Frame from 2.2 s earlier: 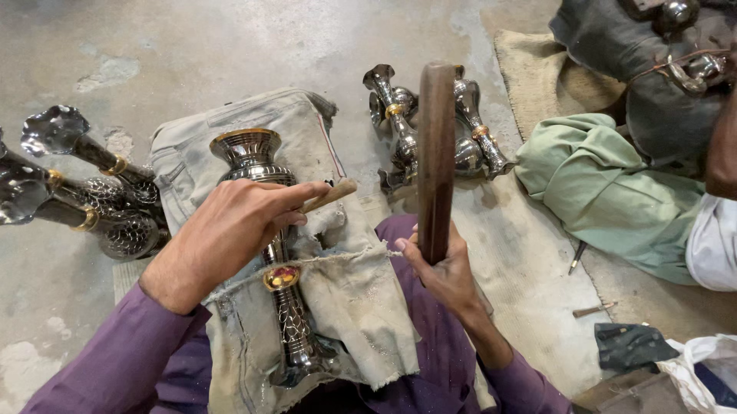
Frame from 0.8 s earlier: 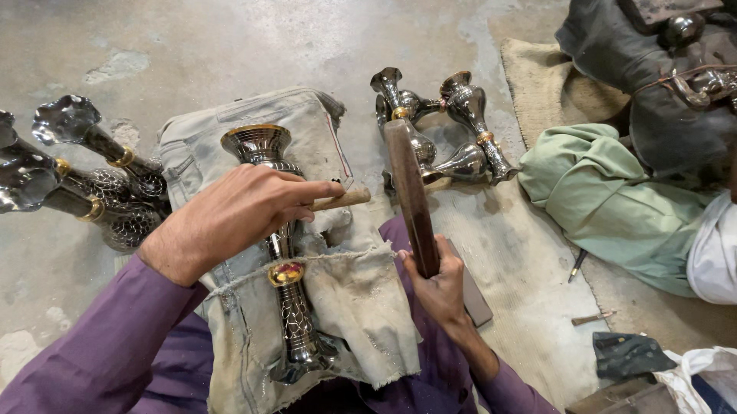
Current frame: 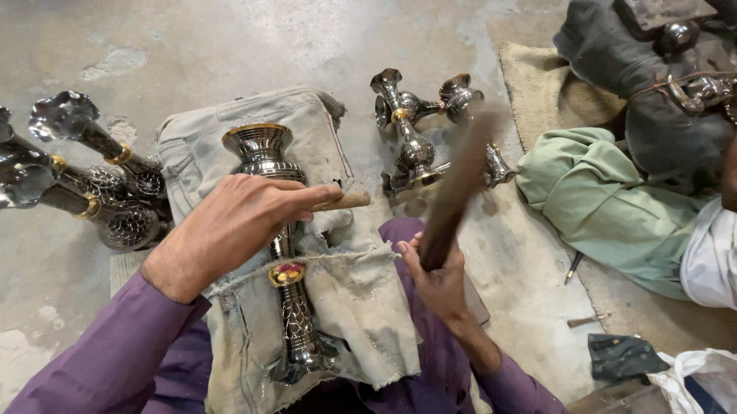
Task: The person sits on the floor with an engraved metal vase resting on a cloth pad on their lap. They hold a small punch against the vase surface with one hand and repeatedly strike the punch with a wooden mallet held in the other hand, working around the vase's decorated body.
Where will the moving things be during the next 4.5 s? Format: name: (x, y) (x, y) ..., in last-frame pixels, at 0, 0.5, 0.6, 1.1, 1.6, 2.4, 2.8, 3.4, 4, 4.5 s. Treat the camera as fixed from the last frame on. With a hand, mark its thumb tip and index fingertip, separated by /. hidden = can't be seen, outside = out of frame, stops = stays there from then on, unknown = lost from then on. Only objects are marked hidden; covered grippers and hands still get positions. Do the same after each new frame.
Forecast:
small wooden-handled punch: (329, 204) (316, 193) (313, 192) (280, 190) (280, 190) (277, 190) (294, 184) (321, 191) (327, 192) (334, 204)
flat wooden mallet stick: (458, 191) (461, 134) (373, 154) (401, 96) (325, 153) (293, 154) (376, 113) (386, 162) (421, 176) (414, 193)
left hand: (303, 212)/(337, 185) (304, 209)/(319, 173) (300, 209)/(313, 174) (283, 205)/(272, 168) (282, 205)/(271, 166) (279, 199)/(267, 173) (290, 198)/(292, 155) (303, 209)/(328, 178) (306, 208)/(338, 178) (314, 212)/(353, 188)
right hand: (405, 245)/(416, 236) (411, 215)/(423, 203) (415, 218)/(423, 195) (417, 187)/(445, 127) (416, 182)/(378, 129) (409, 149)/(377, 110) (415, 179)/(403, 142) (422, 211)/(423, 187) (405, 232)/(416, 216) (400, 237)/(411, 227)

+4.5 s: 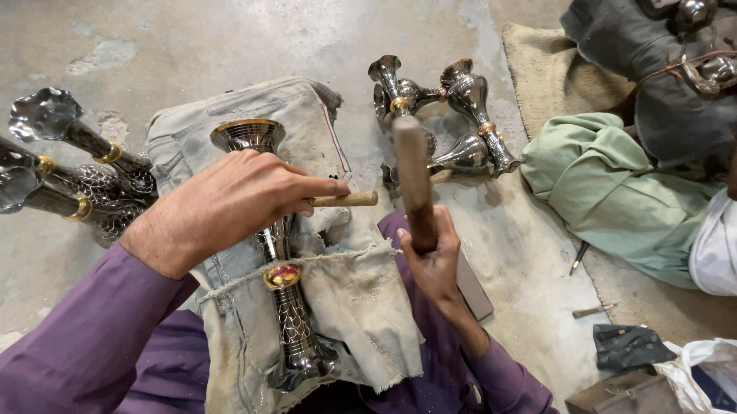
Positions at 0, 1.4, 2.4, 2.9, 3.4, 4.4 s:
small wooden-handled punch: (332, 201) (309, 179) (273, 175) (269, 172) (274, 167) (322, 179)
flat wooden mallet stick: (416, 185) (450, 145) (341, 114) (275, 68) (295, 113) (406, 136)
left hand: (312, 210)/(352, 183) (289, 200)/(307, 162) (274, 188)/(263, 145) (273, 183)/(256, 146) (276, 181)/(265, 143) (309, 198)/(334, 165)
right hand: (402, 231)/(413, 220) (422, 184)/(433, 153) (424, 168)/(404, 120) (406, 136)/(384, 64) (400, 131)/(371, 87) (410, 220)/(435, 172)

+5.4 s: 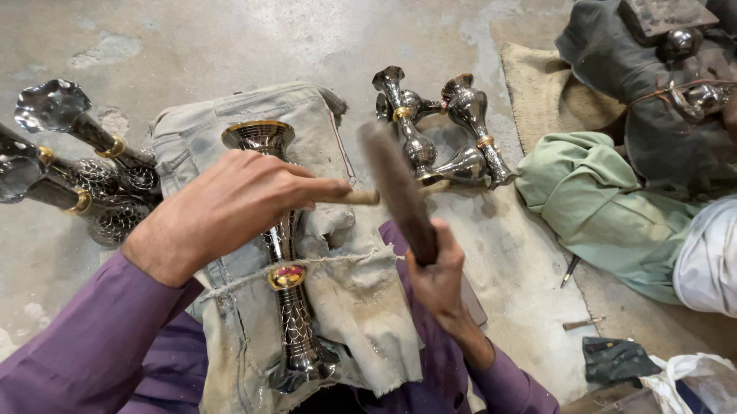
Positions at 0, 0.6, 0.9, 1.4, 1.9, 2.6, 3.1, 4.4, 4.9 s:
small wooden-handled punch: (335, 198) (305, 169) (308, 168) (296, 169) (296, 175) (267, 154) (262, 154) (314, 168) (327, 170)
flat wooden mallet stick: (400, 193) (454, 107) (535, 69) (358, 109) (330, 120) (368, 142) (266, 61) (462, 79) (433, 122)
left hand: (306, 200)/(350, 185) (298, 192)/(307, 147) (301, 195)/(311, 148) (292, 190)/(290, 147) (291, 194)/(288, 152) (282, 174)/(254, 133) (278, 171)/(251, 135) (304, 193)/(321, 148) (309, 191)/(342, 161)
right hand: (411, 247)/(418, 229) (435, 196)/(473, 151) (467, 172)/(502, 131) (453, 165)/(435, 98) (432, 150)/(411, 97) (432, 161)/(389, 117) (388, 82)/(345, 15) (430, 180)/(436, 133) (434, 199)/(460, 147)

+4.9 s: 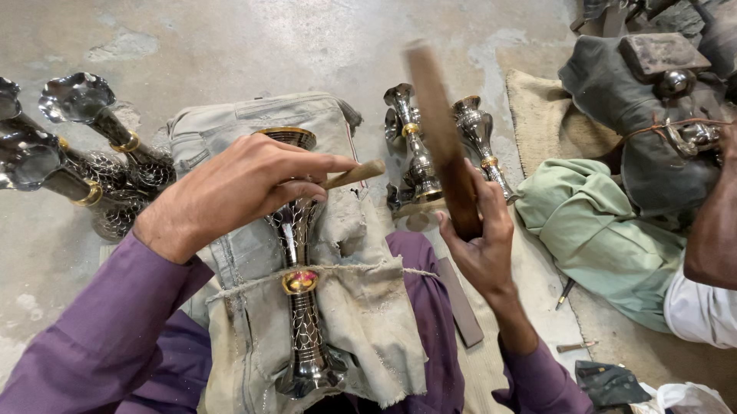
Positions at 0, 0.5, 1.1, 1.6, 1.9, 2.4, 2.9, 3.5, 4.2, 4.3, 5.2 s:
small wooden-handled punch: (341, 179) (349, 195) (317, 166) (297, 165) (294, 170) (295, 182) (241, 282) (265, 293) (195, 232) (218, 242) (229, 259)
flat wooden mallet stick: (443, 140) (419, 194) (498, 77) (385, 51) (377, 42) (368, 65) (321, 328) (288, 352) (463, 274) (397, 285) (374, 290)
left hand: (322, 199)/(356, 172) (322, 208)/(361, 185) (310, 186)/(316, 143) (294, 182)/(289, 141) (292, 190)/(282, 151) (296, 197)/(283, 162) (285, 307)/(261, 285) (286, 302)/(256, 280) (215, 248)/(187, 222) (241, 260)/(219, 238) (250, 273)/(229, 251)
right hand: (439, 215)/(468, 166) (424, 239)/(441, 204) (448, 177)/(484, 117) (444, 121)/(434, 70) (433, 131)/(416, 48) (436, 150)/(433, 80) (371, 350)/(366, 318) (346, 374)/(349, 327) (385, 320)/(404, 299) (365, 347)/(371, 315) (376, 342)/(379, 311)

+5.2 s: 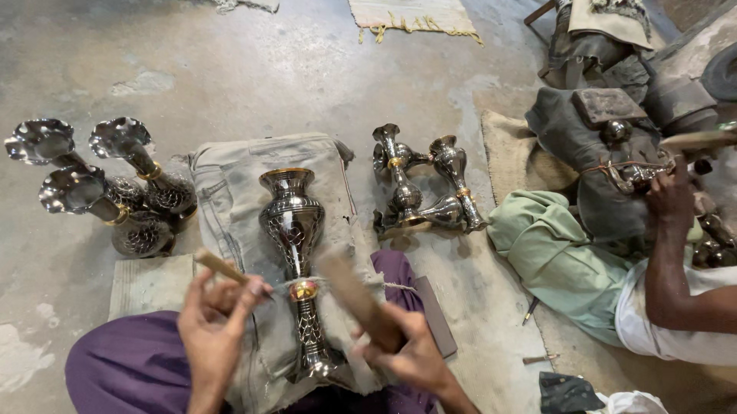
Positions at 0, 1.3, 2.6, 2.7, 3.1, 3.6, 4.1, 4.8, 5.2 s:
small wooden-handled punch: (234, 274) (273, 193) (325, 186) (330, 185) (338, 205) (307, 178) (310, 180) (283, 187) (275, 192)
flat wooden mallet stick: (360, 304) (293, 151) (386, 170) (402, 161) (405, 200) (399, 201) (397, 153) (332, 136) (335, 146)
left hand: (252, 286)/(234, 267) (293, 202)/(263, 181) (318, 205)/(329, 166) (322, 207)/(335, 170) (326, 222)/(352, 195) (311, 199)/(309, 161) (307, 199)/(311, 162) (298, 201)/(274, 174) (293, 206)/(265, 181)
right hand: (361, 349)/(364, 322) (390, 175)/(353, 123) (434, 230)/(425, 168) (442, 225)/(442, 165) (440, 258)/(441, 212) (423, 246)/(427, 199) (464, 183)/(450, 137) (392, 136)/(350, 102) (375, 149)/(333, 117)

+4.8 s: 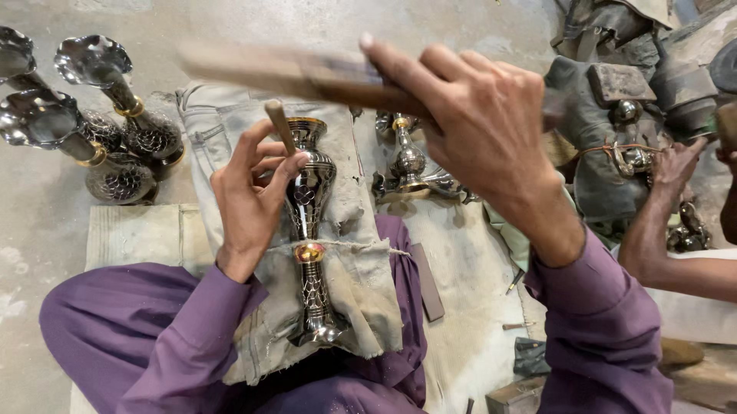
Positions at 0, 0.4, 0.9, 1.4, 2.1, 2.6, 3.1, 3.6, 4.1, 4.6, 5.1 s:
small wooden-handled punch: (287, 137) (277, 142) (303, 143) (314, 148) (336, 164) (335, 170) (318, 143) (318, 144) (313, 142) (289, 145) (276, 155)
flat wooden mallet stick: (351, 83) (354, 96) (363, 111) (400, 118) (443, 164) (402, 181) (395, 173) (428, 83) (419, 79) (379, 67) (304, 73)
left hand: (303, 154)/(278, 122) (297, 159)/(267, 129) (308, 159)/(294, 124) (311, 166)/(313, 127) (321, 184)/(344, 152) (322, 185)/(347, 160) (308, 162)/(323, 120) (312, 163)/(321, 120) (309, 163)/(315, 118) (302, 162)/(282, 124) (296, 169)/(266, 137)
right hand: (416, 90)/(378, 43) (397, 103)/(356, 60) (425, 125)/(395, 85) (448, 160)/(439, 109) (440, 196)/(458, 151) (434, 215)/(439, 185) (438, 209)/(427, 164) (453, 151)/(465, 90) (438, 131)/(445, 71) (427, 126)/(404, 55) (393, 119)/(348, 55)

